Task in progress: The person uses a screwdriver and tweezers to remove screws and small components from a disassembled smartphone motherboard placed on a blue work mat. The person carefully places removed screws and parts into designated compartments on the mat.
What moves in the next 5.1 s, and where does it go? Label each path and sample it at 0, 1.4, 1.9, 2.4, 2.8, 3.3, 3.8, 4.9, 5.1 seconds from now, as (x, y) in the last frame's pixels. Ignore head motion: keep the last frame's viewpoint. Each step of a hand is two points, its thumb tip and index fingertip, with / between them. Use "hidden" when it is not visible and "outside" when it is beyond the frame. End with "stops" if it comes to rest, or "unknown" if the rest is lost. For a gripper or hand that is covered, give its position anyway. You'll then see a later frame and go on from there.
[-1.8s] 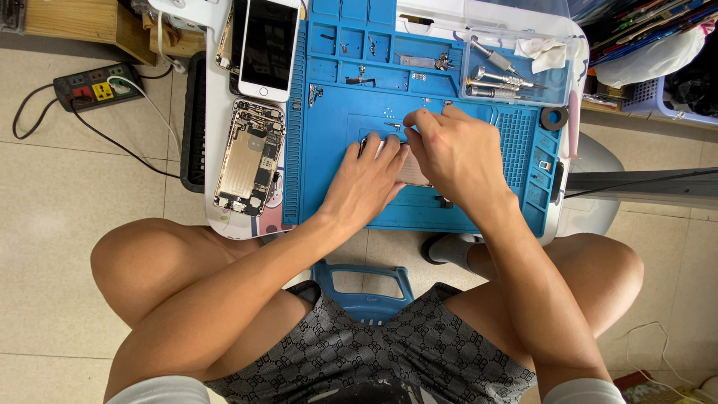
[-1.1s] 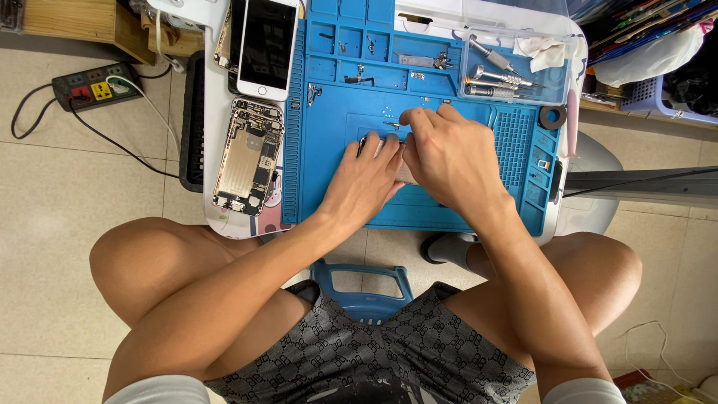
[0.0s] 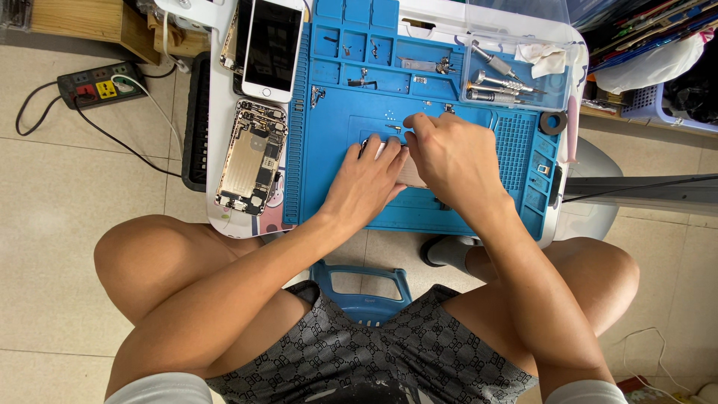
light blue precision screwdriver: hidden (437, 136) (528, 140) (553, 159) (556, 163) (556, 160) (554, 153) (550, 167) (550, 167)
left hand: (404, 183)/(400, 152) (404, 185)/(398, 152) (406, 186)/(401, 151) (405, 185)/(404, 153) (406, 186)/(404, 153) (407, 185)/(410, 152) (409, 184)/(422, 153) stops
right hand: (415, 131)/(420, 131) (437, 135)/(438, 129) (522, 136)/(521, 125) (547, 167)/(554, 153) (554, 172)/(560, 162) (552, 165)/(559, 160) (546, 159)/(561, 155) (458, 208)/(460, 194) (459, 208)/(459, 193)

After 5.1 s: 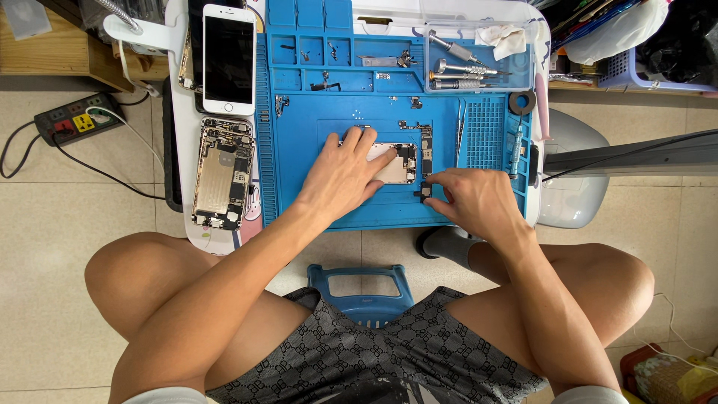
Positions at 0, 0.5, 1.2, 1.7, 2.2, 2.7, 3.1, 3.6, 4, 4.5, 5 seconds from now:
small black phone speaker module: (425, 191) (427, 194) (426, 157) (404, 152) stops
right hand: (433, 199)/(432, 184) (433, 199)/(435, 188) (433, 154)/(424, 153) (409, 145)/(399, 136) (415, 144)/(412, 141) (414, 160)/(416, 153) (412, 155)/(416, 150) stops

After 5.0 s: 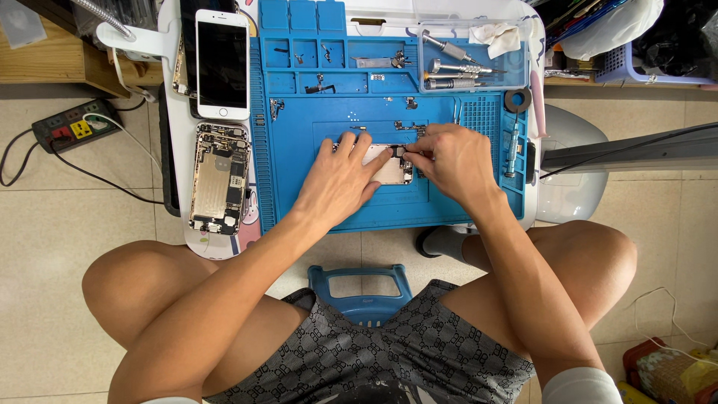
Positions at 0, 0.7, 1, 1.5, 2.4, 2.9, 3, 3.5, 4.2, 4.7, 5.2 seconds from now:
left hand: (378, 183)/(387, 153) (378, 183)/(386, 156) (379, 183)/(387, 154) (379, 182)/(391, 152) (379, 182)/(393, 152) (378, 185)/(392, 153) (379, 184)/(395, 150) (384, 182)/(400, 149) (384, 187)/(400, 154) (415, 187)/(404, 191) (413, 183)/(405, 189)
right hand: (412, 153)/(412, 153) (412, 152)/(413, 152) (412, 153)/(413, 151) (414, 152)/(414, 152) (413, 150)/(411, 150) (496, 123)/(492, 121) (508, 126)/(506, 124) (523, 136)/(537, 127) (523, 137)/(524, 141) (518, 139)/(524, 145) (523, 148)/(523, 157)

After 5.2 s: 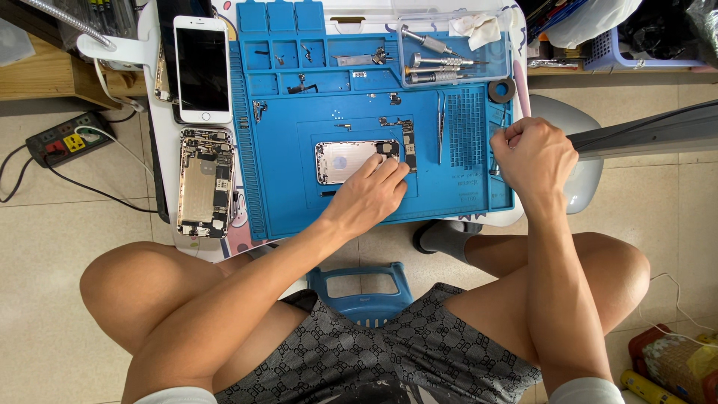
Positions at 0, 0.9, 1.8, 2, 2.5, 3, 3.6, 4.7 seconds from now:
light blue precision screwdriver: (498, 139) (457, 137) (387, 144) (391, 144) (393, 139) (397, 127) (392, 135) (379, 134)
left hand: (398, 178)/(391, 184) (383, 159)/(398, 161) (376, 156)/(385, 157) (376, 156)/(385, 157) (357, 146)/(371, 137) (371, 179)/(373, 158) (374, 180)/(376, 156) (374, 180)/(377, 153)
right hand: (507, 138)/(509, 147) (482, 141)/(475, 145) (417, 151)/(418, 151) (417, 150)/(419, 150) (425, 144)/(424, 148) (419, 125)/(412, 140) (403, 140)/(405, 152) (402, 134)/(406, 145)

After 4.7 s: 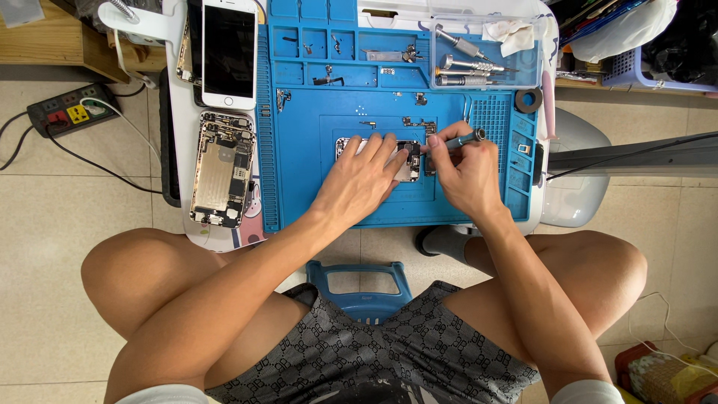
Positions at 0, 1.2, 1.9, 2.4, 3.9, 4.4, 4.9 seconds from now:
light blue precision screwdriver: (458, 141) (438, 150) (438, 150) (435, 152) (417, 154) stops
right hand: (432, 136)/(434, 148) (417, 149)/(422, 155) (414, 149)/(420, 155) (411, 151)/(418, 156) (426, 146)/(421, 149) (421, 149)/(424, 150) (416, 151)/(422, 147)

